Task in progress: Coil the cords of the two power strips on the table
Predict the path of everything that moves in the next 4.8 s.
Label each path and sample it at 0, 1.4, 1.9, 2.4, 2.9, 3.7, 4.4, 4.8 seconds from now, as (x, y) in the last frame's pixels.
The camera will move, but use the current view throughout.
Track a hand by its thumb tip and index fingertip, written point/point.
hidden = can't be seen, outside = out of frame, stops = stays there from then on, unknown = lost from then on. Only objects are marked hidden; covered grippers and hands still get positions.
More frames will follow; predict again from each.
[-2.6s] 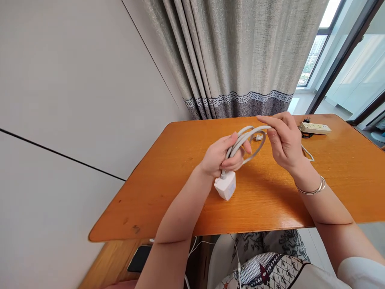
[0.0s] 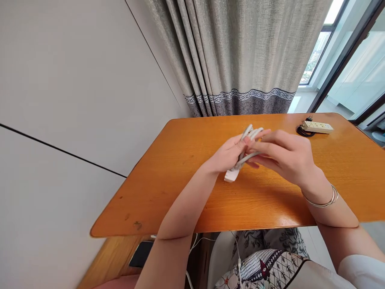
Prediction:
white and blue power strip with white cord: (232, 174) (218, 166) (210, 152) (207, 165) (230, 182) (228, 169) (234, 164) (260, 148)
left hand: (253, 135)/(265, 142) (119, 95)/(163, 117) (145, 109)/(181, 123) (231, 117)/(227, 128) (241, 143)/(239, 159) (236, 117)/(240, 126) (241, 153)/(236, 148) (242, 123)/(240, 127)
right hand: (253, 154)/(245, 147) (258, 145)/(247, 128) (247, 162)/(234, 150) (259, 153)/(245, 152) (265, 126)/(243, 126) (257, 122)/(252, 127) (263, 118)/(262, 123) (267, 120)/(263, 125)

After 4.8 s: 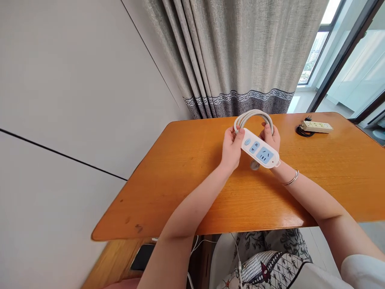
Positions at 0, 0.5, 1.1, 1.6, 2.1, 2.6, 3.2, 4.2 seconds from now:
white and blue power strip with white cord: (259, 149) (258, 151) (245, 136) (252, 133) (256, 157) (252, 157) stops
left hand: (240, 125)/(239, 128) (249, 133)/(234, 117) (229, 126)/(224, 124) (232, 131)/(226, 130) (254, 163)/(245, 154) (252, 162)/(245, 156) stops
right hand: (266, 121)/(262, 126) (260, 124)/(255, 129) (244, 139)/(244, 136) (254, 126)/(251, 132) (253, 149)/(252, 158) (256, 164)/(259, 166) (253, 157)/(259, 163) (254, 167)/(255, 160)

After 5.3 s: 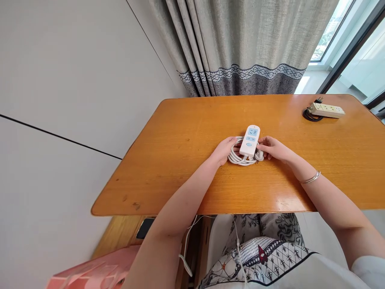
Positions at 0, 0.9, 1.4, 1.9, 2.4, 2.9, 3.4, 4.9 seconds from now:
white and blue power strip with white cord: (250, 140) (257, 138) (309, 138) (348, 138) stops
left hand: (237, 138)/(241, 139) (244, 140)/(247, 135) (248, 144)/(249, 142) (250, 148)/(251, 146) (250, 148)/(251, 146) (249, 153)/(251, 153) stops
right hand: (254, 146)/(258, 144) (256, 138)/(254, 140) unknown

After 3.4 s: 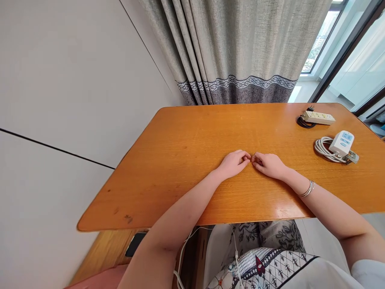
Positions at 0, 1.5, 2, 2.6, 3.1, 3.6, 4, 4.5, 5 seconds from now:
white and blue power strip with white cord: (342, 143) (342, 143) (342, 143) (342, 143) (340, 139) (319, 139) (261, 144) (259, 141) (287, 121)
left hand: (247, 161)/(250, 161) (249, 162)/(251, 161) (248, 162)/(250, 161) (248, 161)/(250, 161) (249, 161)/(250, 161) (248, 161)/(250, 161) (248, 163)/(251, 146) (249, 167)/(252, 153) (240, 147)/(241, 147)
right hand: (255, 164)/(253, 162) (254, 164)/(253, 163) (250, 167)/(253, 165) (253, 168)/(252, 164) (319, 137)/(350, 127) (309, 147)/(319, 144) (279, 132)/(275, 130) (261, 153)/(265, 142) (283, 132)/(287, 131)

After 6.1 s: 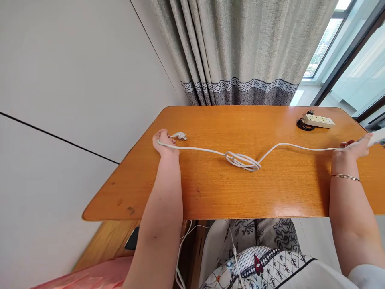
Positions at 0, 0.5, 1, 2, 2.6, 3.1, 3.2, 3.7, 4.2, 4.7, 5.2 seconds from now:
white and blue power strip with white cord: (377, 137) (377, 145) (353, 141) (353, 145) (355, 145) (355, 145) (355, 145) (352, 144) (357, 144) (352, 142) (362, 150)
left hand: (166, 132)/(163, 132) (176, 142)/(172, 132) (195, 134)/(199, 130) (197, 123)/(201, 128) (166, 136)/(156, 132) unknown
right hand: (369, 138)/(363, 140) (365, 137)/(372, 135) (342, 148)/(365, 146) (286, 135)/(284, 141) (274, 148)/(273, 145) (272, 158)/(266, 148) (268, 155)/(266, 150) (279, 146)/(277, 146) (297, 136)/(300, 135) (307, 143)/(313, 146) (322, 143)/(332, 147)

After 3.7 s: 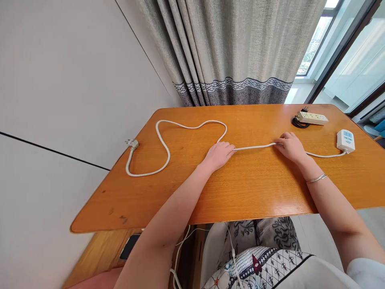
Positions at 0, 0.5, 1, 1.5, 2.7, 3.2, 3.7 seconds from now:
white and blue power strip with white cord: (346, 140) (350, 140) (345, 138) (355, 145) (363, 137) stops
cream power strip with black cord: (312, 118) (312, 118) (312, 118) (312, 118) (313, 116) (291, 110) (267, 111)
left hand: (234, 150)/(233, 152) (235, 150)/(234, 150) (222, 141)/(222, 145) (234, 152)/(237, 149) (236, 154)/(240, 146) (236, 152)/(241, 145) (239, 152)/(229, 125)
right hand: (275, 145)/(273, 144) (293, 134)/(295, 133) (303, 140)/(308, 143) (317, 139)/(327, 143) (304, 124)/(306, 112) (288, 118)/(292, 106) (258, 126)/(268, 94)

